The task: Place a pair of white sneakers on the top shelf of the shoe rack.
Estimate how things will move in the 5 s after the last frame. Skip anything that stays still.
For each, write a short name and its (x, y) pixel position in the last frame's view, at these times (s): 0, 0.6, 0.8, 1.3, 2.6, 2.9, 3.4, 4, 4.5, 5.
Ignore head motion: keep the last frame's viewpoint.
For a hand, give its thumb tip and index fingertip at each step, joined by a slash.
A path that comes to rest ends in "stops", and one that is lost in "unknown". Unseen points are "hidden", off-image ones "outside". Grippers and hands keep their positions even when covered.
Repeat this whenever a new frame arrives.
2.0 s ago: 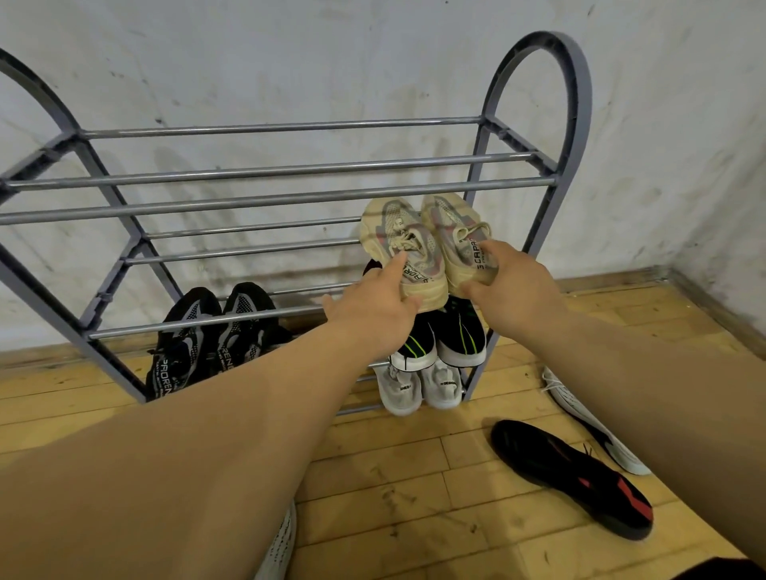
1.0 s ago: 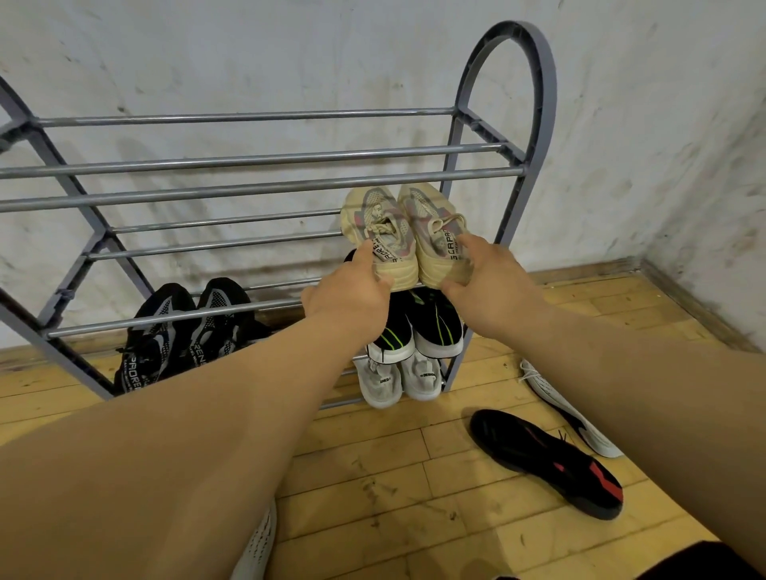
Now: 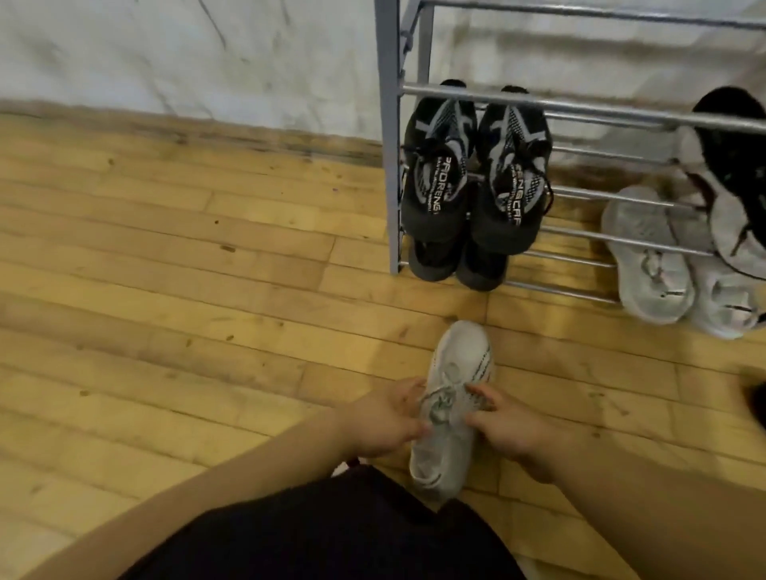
white sneaker with green stripes: (451, 407) (297, 352) (228, 354) (158, 475) outside outside (763, 416) outside outside hidden
left hand: (436, 428)/(423, 379) (215, 365)/(233, 339) (39, 426)/(97, 369) outside outside outside outside unknown
right hand: (460, 421)/(459, 390) (270, 359)/(275, 341) (132, 380)/(148, 355) outside outside outside outside outside unknown

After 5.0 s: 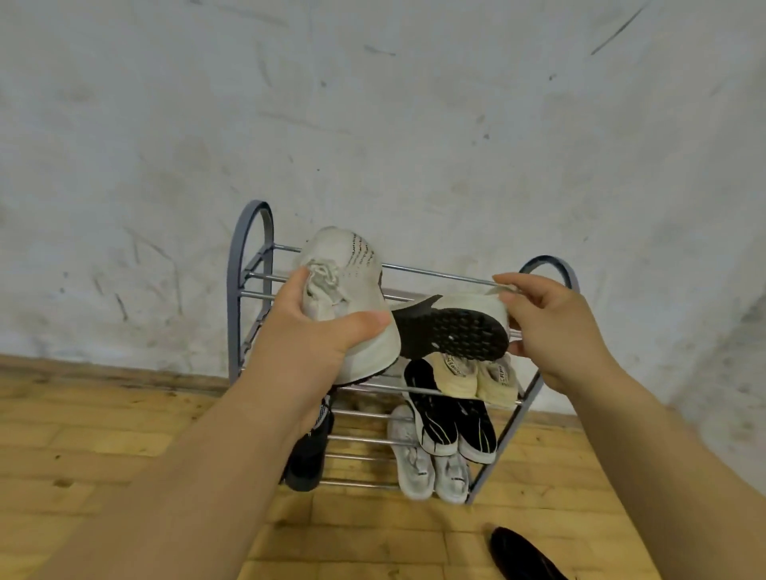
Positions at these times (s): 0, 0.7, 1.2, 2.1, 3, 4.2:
white sneaker with green stripes: (345, 301) (381, 280) (361, 269) (381, 290) (504, 262) (511, 304)
white sneaker with green stripes: (445, 325) (472, 368) (502, 309) (454, 292) (458, 292) (478, 295)
left hand: (397, 310)/(323, 251) (445, 282)/(379, 248) (437, 284)/(354, 238) (434, 289)/(373, 260) (473, 307)/(453, 267) (491, 327)/(479, 281)
right hand: (504, 288)/(492, 275) (520, 320)/(505, 310) (563, 282)/(559, 262) (479, 291)/(491, 262) (541, 292)/(533, 268) (525, 334)/(532, 301)

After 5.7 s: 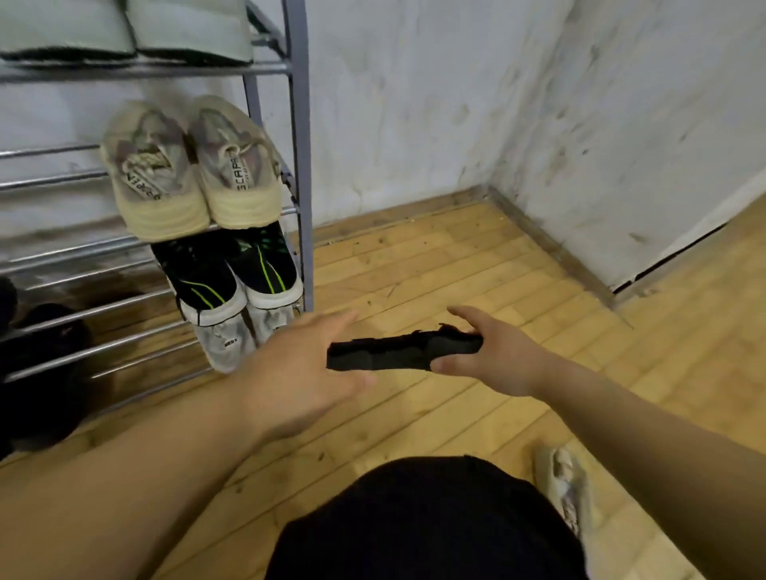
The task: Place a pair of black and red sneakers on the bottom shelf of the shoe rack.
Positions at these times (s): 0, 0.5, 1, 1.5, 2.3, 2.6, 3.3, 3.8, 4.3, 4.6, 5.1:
black and red sneaker: (403, 350) outside hidden hidden hidden hidden hidden outside outside outside hidden
left hand: (379, 370)/(359, 296) outside/(16, 315) unknown
right hand: (429, 364)/(444, 304) outside/(43, 179) unknown

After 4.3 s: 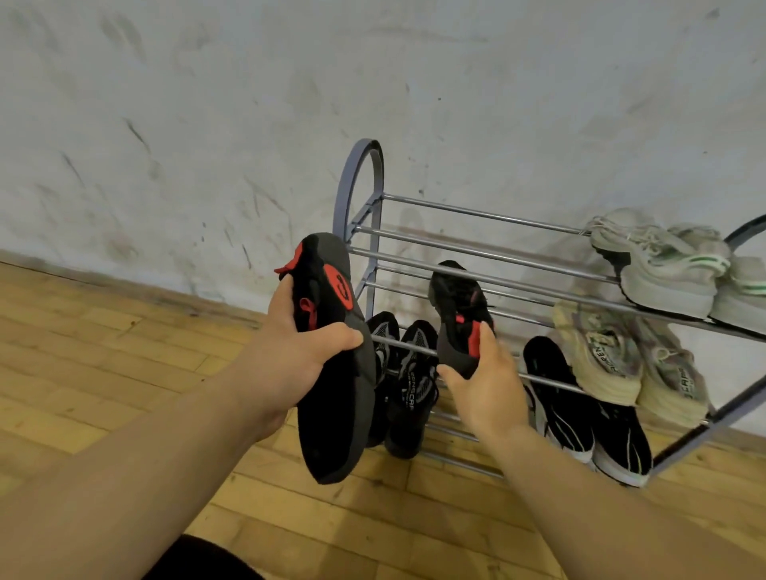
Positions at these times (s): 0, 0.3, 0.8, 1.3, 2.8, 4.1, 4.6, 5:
black and red sneaker: (460, 317) (458, 320) (498, 333) (498, 333) (459, 318) (436, 306) stops
black and red sneaker: (330, 356) (330, 371) (484, 472) (555, 421) (402, 316) (384, 297) stops
left hand: (358, 332)/(330, 270) (369, 383)/(353, 266) (429, 544)/(519, 381) (550, 441)/(533, 362) (402, 329)/(396, 304) (372, 334)/(363, 304) (314, 341)/(305, 303) outside
right hand: (441, 364)/(484, 322) (443, 369)/(469, 327) (582, 468)/(538, 369) (617, 391)/(592, 367) (451, 357)/(467, 312) (416, 339)/(440, 301) (375, 364)/(398, 322) (66, 578)/(100, 474)

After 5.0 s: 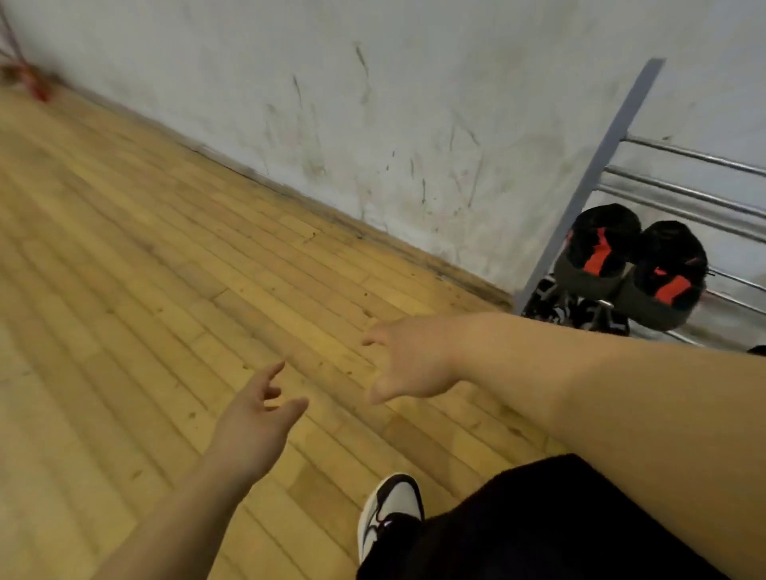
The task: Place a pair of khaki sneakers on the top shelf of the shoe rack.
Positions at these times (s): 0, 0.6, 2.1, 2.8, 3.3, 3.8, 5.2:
left hand: (306, 389)/(285, 356) outside/(245, 573) unknown
right hand: (356, 392)/(358, 331) (261, 549)/(263, 469) unknown

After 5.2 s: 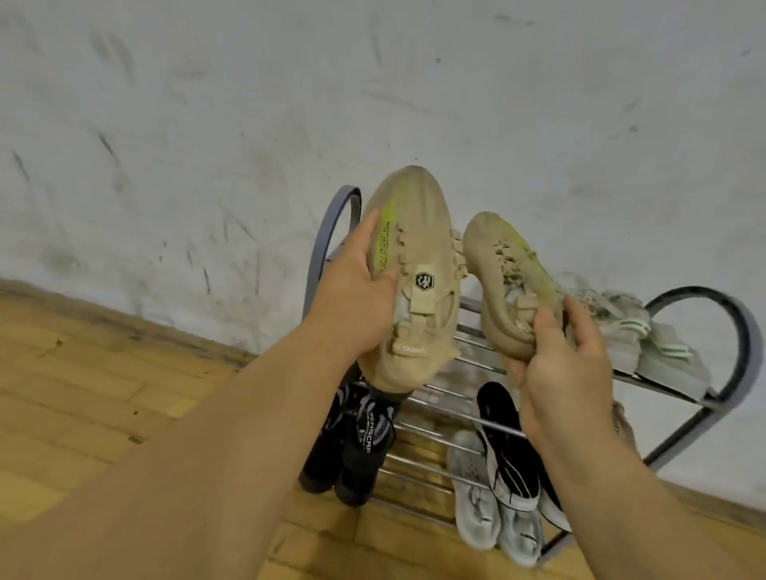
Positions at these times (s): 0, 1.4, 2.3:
khaki sneaker with lime stripe: (409, 279) (402, 273) (375, 263)
khaki sneaker with lime stripe: (512, 285) (490, 301) (486, 303)
left hand: (393, 264)/(374, 203) (382, 297)/(401, 273) (374, 292)/(355, 246)
right hand: (542, 308)/(565, 291) (507, 318)/(522, 292) (485, 329)/(516, 294)

